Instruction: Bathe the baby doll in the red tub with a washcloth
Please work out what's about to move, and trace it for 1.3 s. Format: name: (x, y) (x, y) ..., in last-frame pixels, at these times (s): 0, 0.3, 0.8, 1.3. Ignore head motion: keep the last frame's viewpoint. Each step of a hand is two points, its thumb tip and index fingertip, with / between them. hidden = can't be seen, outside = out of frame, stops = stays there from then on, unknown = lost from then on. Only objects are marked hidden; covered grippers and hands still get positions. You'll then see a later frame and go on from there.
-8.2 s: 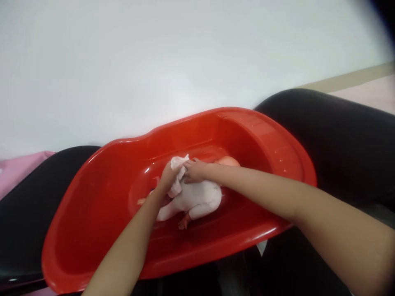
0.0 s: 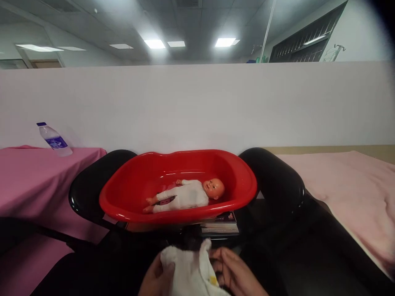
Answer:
white washcloth: hidden (178, 231) (180, 229) (182, 211)
right hand: (220, 246)/(211, 253) (199, 232)/(193, 213) (210, 217)/(202, 211) (205, 214)/(201, 202)

